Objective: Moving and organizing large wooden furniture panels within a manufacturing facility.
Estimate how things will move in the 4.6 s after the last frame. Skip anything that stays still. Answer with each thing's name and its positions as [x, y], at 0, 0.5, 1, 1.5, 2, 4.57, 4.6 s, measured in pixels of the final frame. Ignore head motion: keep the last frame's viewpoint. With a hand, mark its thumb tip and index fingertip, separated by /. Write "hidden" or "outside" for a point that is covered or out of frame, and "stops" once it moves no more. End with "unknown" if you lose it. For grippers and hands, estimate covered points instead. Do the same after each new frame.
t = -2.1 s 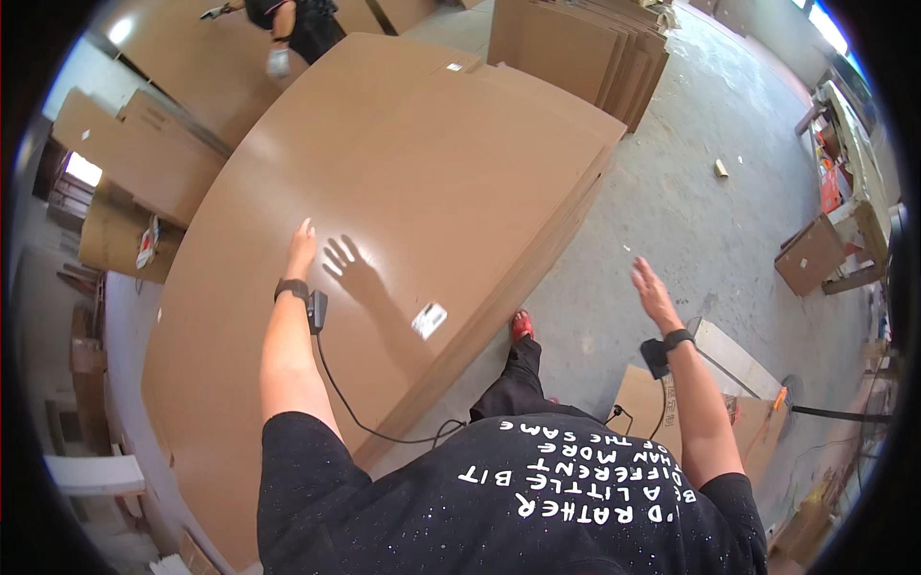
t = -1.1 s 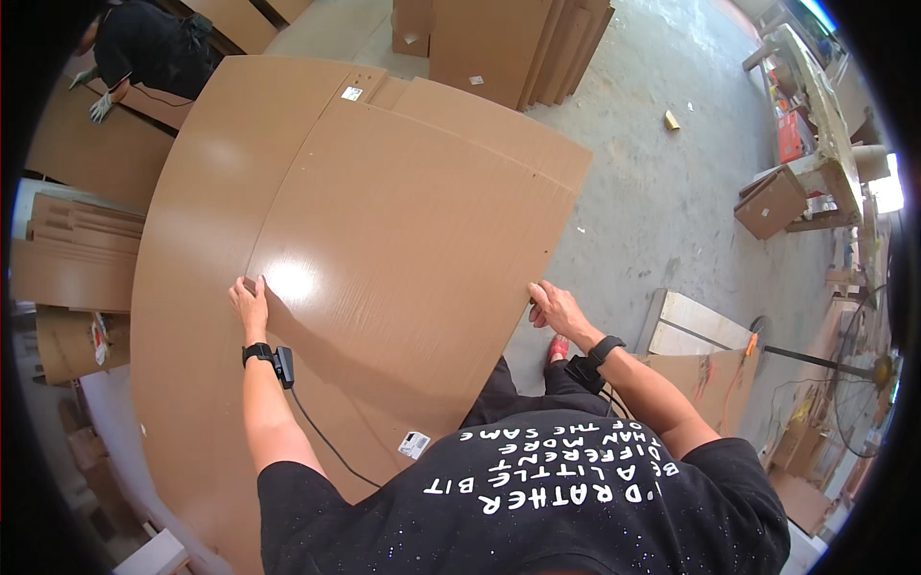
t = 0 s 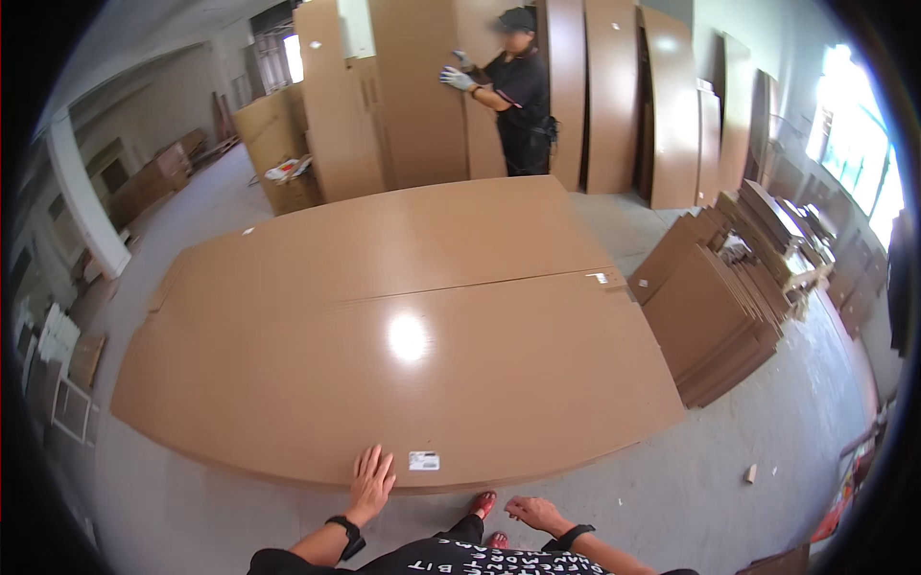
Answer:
left hand: [396, 480]/[390, 458] outside outside outside [148, 554]/[151, 557] [210, 245]/[213, 246] [210, 247]/[214, 248]
right hand: [509, 508]/[511, 508] [354, 551]/[361, 551] [214, 550]/[217, 549] [120, 495]/[124, 499] [85, 434]/[88, 440] [201, 190]/[204, 190] [202, 185]/[204, 185]

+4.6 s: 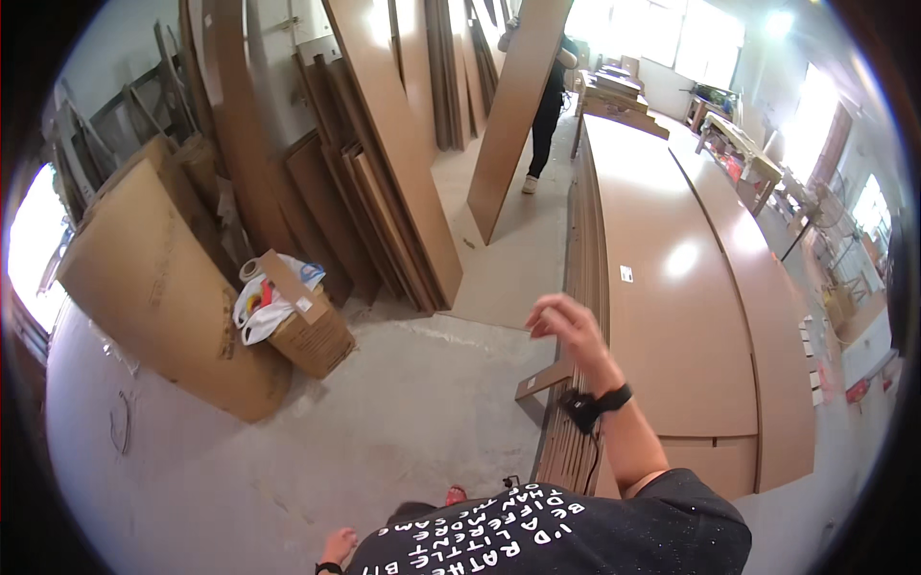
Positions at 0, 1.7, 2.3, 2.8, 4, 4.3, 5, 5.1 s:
large glossy brown panel: [515, 108] [515, 108] [515, 108] [534, 111] [508, 199] [512, 193] [539, 137] [541, 131]
left hand: [352, 544]/[350, 537] [441, 229]/[442, 232] [462, 177]/[463, 181] [456, 130]/[455, 136] [451, 179]/[451, 189] [453, 171]/[451, 182] [454, 148]/[455, 159] [454, 145]/[455, 155]
right hand: [546, 315]/[535, 313] [567, 135]/[569, 139] [566, 146]/[572, 153] [559, 134]/[565, 137] [511, 232]/[513, 236] [515, 227]/[517, 231] [550, 183]/[553, 188] [560, 174]/[565, 179]

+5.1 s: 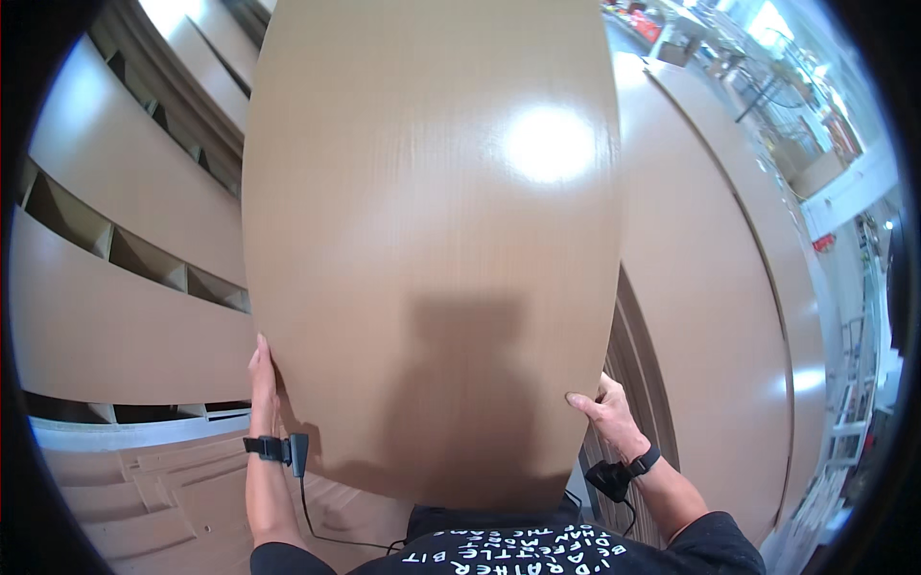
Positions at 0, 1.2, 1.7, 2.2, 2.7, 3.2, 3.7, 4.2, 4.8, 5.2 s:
large glossy brown panel: [432, 187] [551, 391] [594, 480] [626, 560] [654, 571] [647, 561] outside [801, 485] [781, 467] [755, 489]
left hand: [258, 338]/[275, 337] [351, 550]/[358, 534] outside outside outside outside unknown
right hand: [571, 401]/[571, 374] outside outside outside outside outside/[712, 572] outside unknown

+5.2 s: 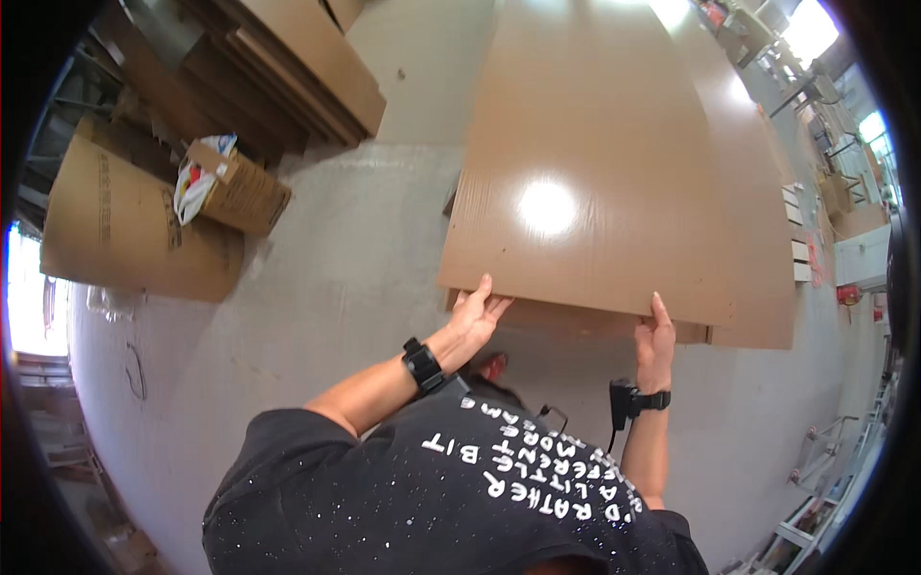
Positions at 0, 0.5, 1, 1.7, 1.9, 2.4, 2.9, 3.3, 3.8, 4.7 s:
large glossy brown panel: [604, 122] [589, 164] [586, 154] [585, 151] [578, 148] [579, 150] [570, 108] [586, 120] [562, 153] [576, 138]
left hand: [487, 277]/[489, 272] [497, 295]/[495, 292] [489, 291]/[491, 287] [441, 267]/[436, 258] [452, 259]/[449, 256] [461, 267]/[455, 266] [455, 266]/[444, 253] [438, 255]/[422, 251] [430, 245]/[420, 244] [433, 260]/[424, 258]
right hand: [655, 298]/[658, 288] [653, 297]/[645, 295] [648, 294]/[637, 294] [680, 307]/[695, 289] [678, 302]/[697, 288] [687, 304]/[696, 293] [673, 308]/[681, 298] [662, 314]/[672, 305] [684, 363]/[685, 354] [652, 313]/[669, 304]

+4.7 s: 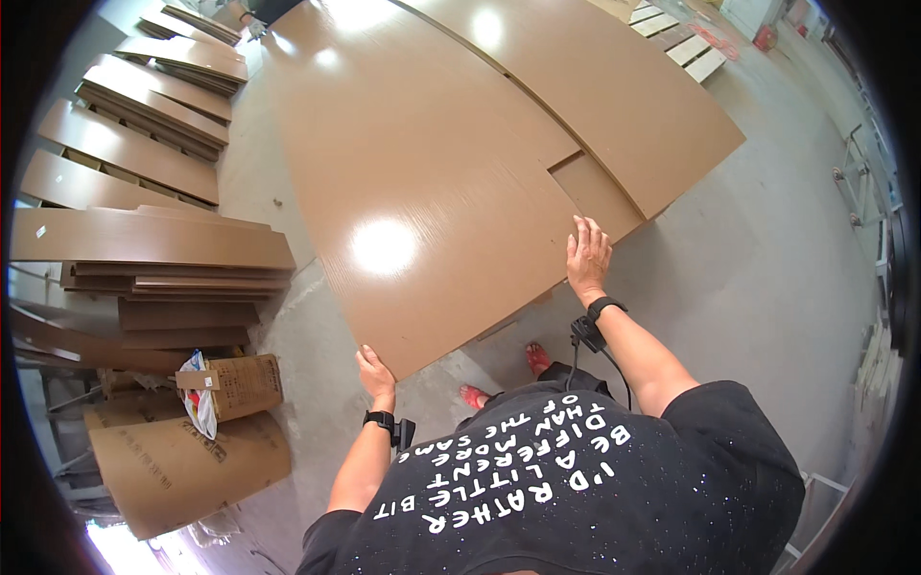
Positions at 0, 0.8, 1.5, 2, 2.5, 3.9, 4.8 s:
large glossy brown panel: [403, 158] [366, 150] stops
small narrow brown board with label: [366, 258] [366, 258] [366, 258] [366, 258] [366, 258] [338, 282] [361, 327]
left hand: [367, 347]/[366, 347] [395, 426]/[396, 422] [285, 405]/[290, 404] [257, 368]/[262, 367] [232, 301]/[237, 301] [244, 312]/[249, 315] [316, 283]/[329, 285]
right hand: [574, 239]/[581, 218] [395, 360]/[379, 339] [295, 367]/[291, 359] [319, 295]/[322, 290] [325, 307]/[333, 301] [333, 285]/[341, 287] [368, 420]/[377, 412]

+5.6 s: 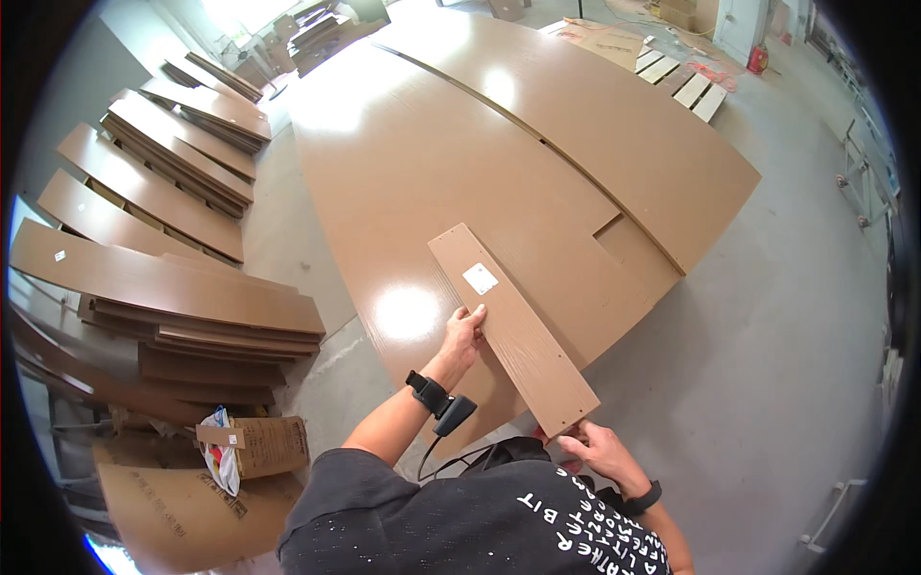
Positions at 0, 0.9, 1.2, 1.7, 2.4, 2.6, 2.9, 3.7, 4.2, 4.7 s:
small narrow brown board with label: [511, 328] [594, 247] [605, 234] [600, 239] [601, 241] [603, 239] [600, 228] [594, 218] stops
left hand: [484, 308]/[480, 304] [552, 234]/[540, 237] [562, 228]/[546, 202] [574, 214]/[562, 191] [575, 214]/[564, 191] [579, 220]/[568, 196] [572, 222]/[558, 197] [501, 565]/[505, 562] [410, 574]/[412, 571] [313, 497]/[319, 494]
right hand: [565, 438]/[567, 432] [662, 321]/[646, 341] [662, 311]/[653, 331] [654, 306]/[647, 327] [653, 308]/[651, 330] [655, 314]/[648, 331] [662, 325]/[659, 343] [541, 462]/[539, 461] [423, 391]/[407, 372] [412, 401]/[396, 377]

